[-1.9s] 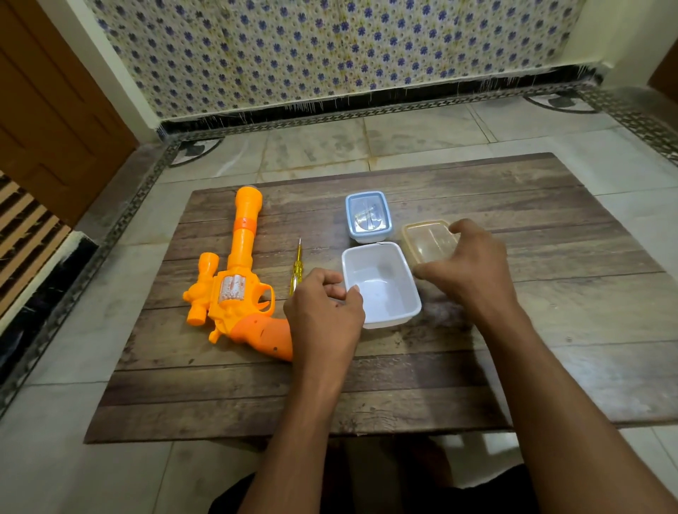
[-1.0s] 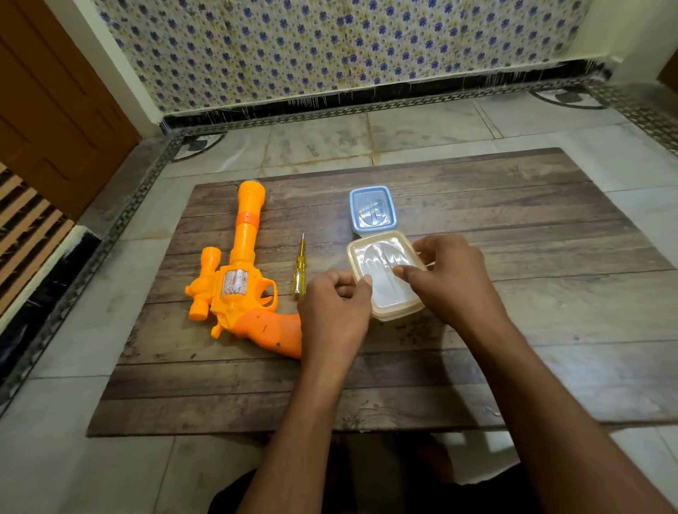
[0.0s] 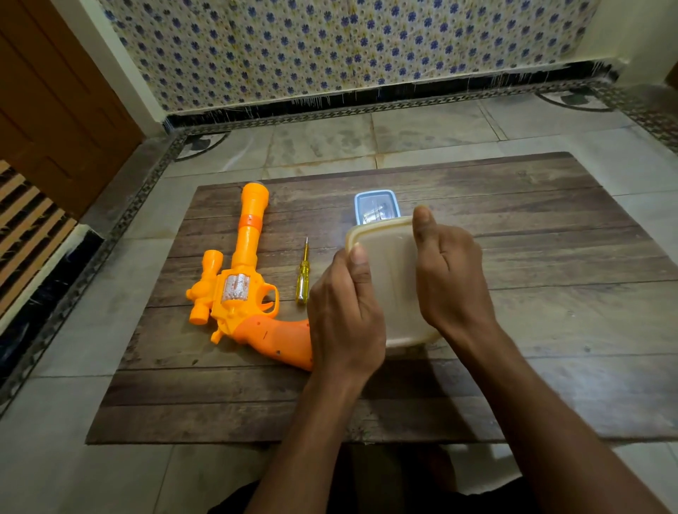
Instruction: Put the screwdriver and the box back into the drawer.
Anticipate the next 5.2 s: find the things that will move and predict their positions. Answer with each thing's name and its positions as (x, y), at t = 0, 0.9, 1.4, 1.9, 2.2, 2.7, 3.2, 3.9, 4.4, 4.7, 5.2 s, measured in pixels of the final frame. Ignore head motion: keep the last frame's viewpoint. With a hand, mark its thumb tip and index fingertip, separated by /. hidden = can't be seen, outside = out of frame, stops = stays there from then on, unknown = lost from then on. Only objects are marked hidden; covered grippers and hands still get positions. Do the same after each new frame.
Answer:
white plastic box base: (392, 286) (382, 277) (415, 281) (399, 264) (380, 262) (318, 248) (316, 248) (347, 254) (336, 163) outside hidden
clear lid with cream rim: (392, 281) (387, 269) (408, 273) (395, 257) (381, 256) (327, 243) (328, 242) (347, 244) (337, 193) outside hidden
small blue-lidded box: (377, 209) (377, 209) (377, 209) (377, 209) (377, 209) (377, 209) (381, 233) (416, 263) (428, 164) outside hidden
yellow screwdriver: (303, 273) (303, 273) (327, 255) (347, 255) (338, 252) (274, 250) (273, 250) (291, 244) (285, 166) outside hidden
left hand: (353, 246)/(369, 273) (341, 228)/(366, 270) (319, 281)/(311, 258) (356, 242)/(363, 254) (371, 246)/(365, 245) (312, 239)/(308, 235) (314, 237)/(312, 239) (327, 230)/(329, 257) (317, 166)/(320, 187) outside unknown
right hand: (424, 207)/(416, 267) (406, 226)/(402, 268) (431, 234)/(432, 271) (421, 220)/(416, 253) (404, 219)/(396, 255) (379, 238)/(381, 229) (372, 241)/(406, 220) (428, 256)/(437, 261) (447, 195)/(446, 189) outside unknown

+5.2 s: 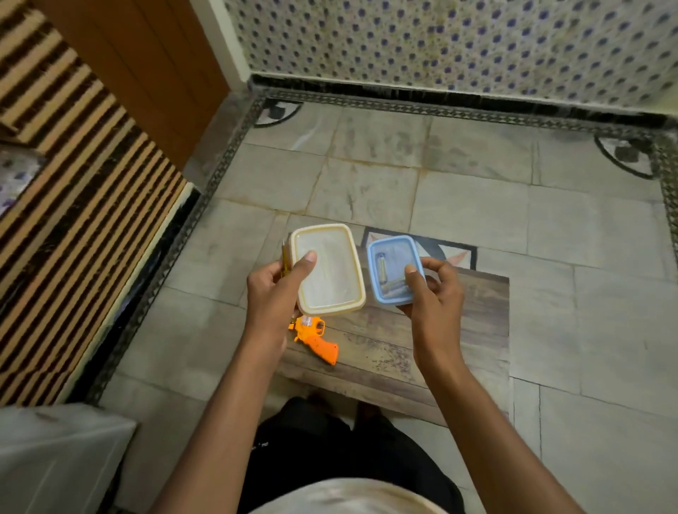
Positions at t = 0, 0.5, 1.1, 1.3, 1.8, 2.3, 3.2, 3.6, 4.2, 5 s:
white plastic box base: (327, 271) (198, 289) outside outside outside outside outside stops
clear lid with cream rim: (327, 268) (197, 287) outside outside outside outside outside stops
small blue-lidded box: (395, 269) (253, 258) outside outside outside outside outside stops
yellow screwdriver: (286, 261) (150, 295) outside outside outside outside outside outside outside outside
left hand: (313, 259)/(314, 273) (172, 279)/(184, 301) outside outside outside outside outside outside outside outside
right hand: (410, 265)/(413, 259) (276, 250)/(276, 246) (11, 241)/(17, 236) outside outside outside outside outside outside outside

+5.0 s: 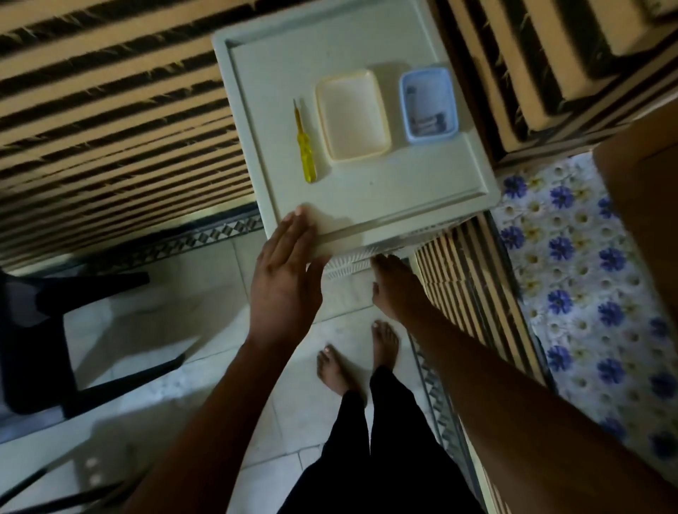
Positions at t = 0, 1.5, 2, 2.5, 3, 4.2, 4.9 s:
white plastic box base: (353, 117) (353, 117) (355, 115) (377, 171) (413, 317) hidden hidden
clear lid with cream rim: (353, 114) (353, 114) (355, 113) (377, 170) (414, 315) hidden hidden
small blue-lidded box: (428, 104) (428, 104) (428, 103) (447, 164) (463, 304) hidden hidden
ribbed drawer flap with orange handle: (366, 254) (384, 254) stops
left hand: (321, 254)/(310, 222) (319, 259)/(313, 224) (337, 138)/(322, 110) (355, 175)/(335, 158) (395, 328)/(387, 310) (329, 332)/(321, 312) (328, 182)/(306, 174)
right hand: (377, 286)/(375, 258) (404, 249)/(412, 244) (455, 118)/(478, 107) (478, 182)/(477, 175) (492, 327)/(490, 318) (431, 241)/(437, 237) (410, 221)/(417, 200)

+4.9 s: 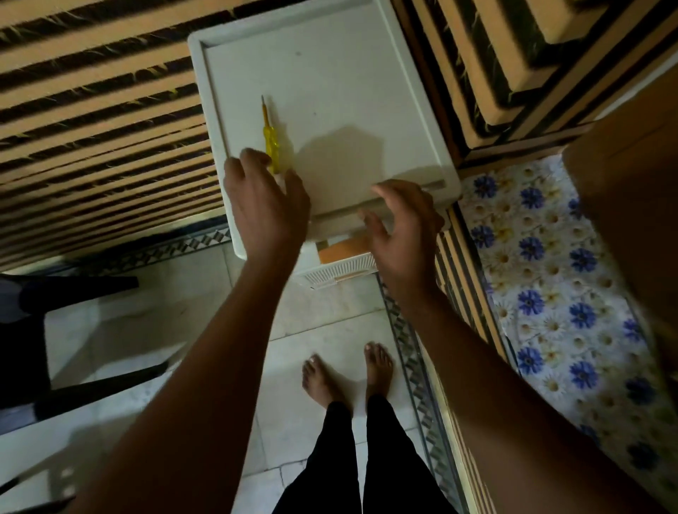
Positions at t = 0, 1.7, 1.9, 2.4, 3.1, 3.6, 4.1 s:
ribbed drawer flap with orange handle: (341, 250) (341, 250) (343, 251) (361, 276) (356, 257) (349, 247) (349, 247)
left hand: (287, 172)/(266, 164) (317, 270)/(312, 273) (301, 289)/(298, 291) (277, 250)/(277, 203) (276, 259)/(270, 207) (266, 250)/(267, 209) (282, 258)/(269, 214)
right hand: (369, 212)/(376, 193) (386, 254)/(383, 236) (364, 266)/(361, 238) (381, 317)/(375, 305) (369, 312)/(363, 281) (332, 284)/(360, 266) (340, 288)/(352, 279)

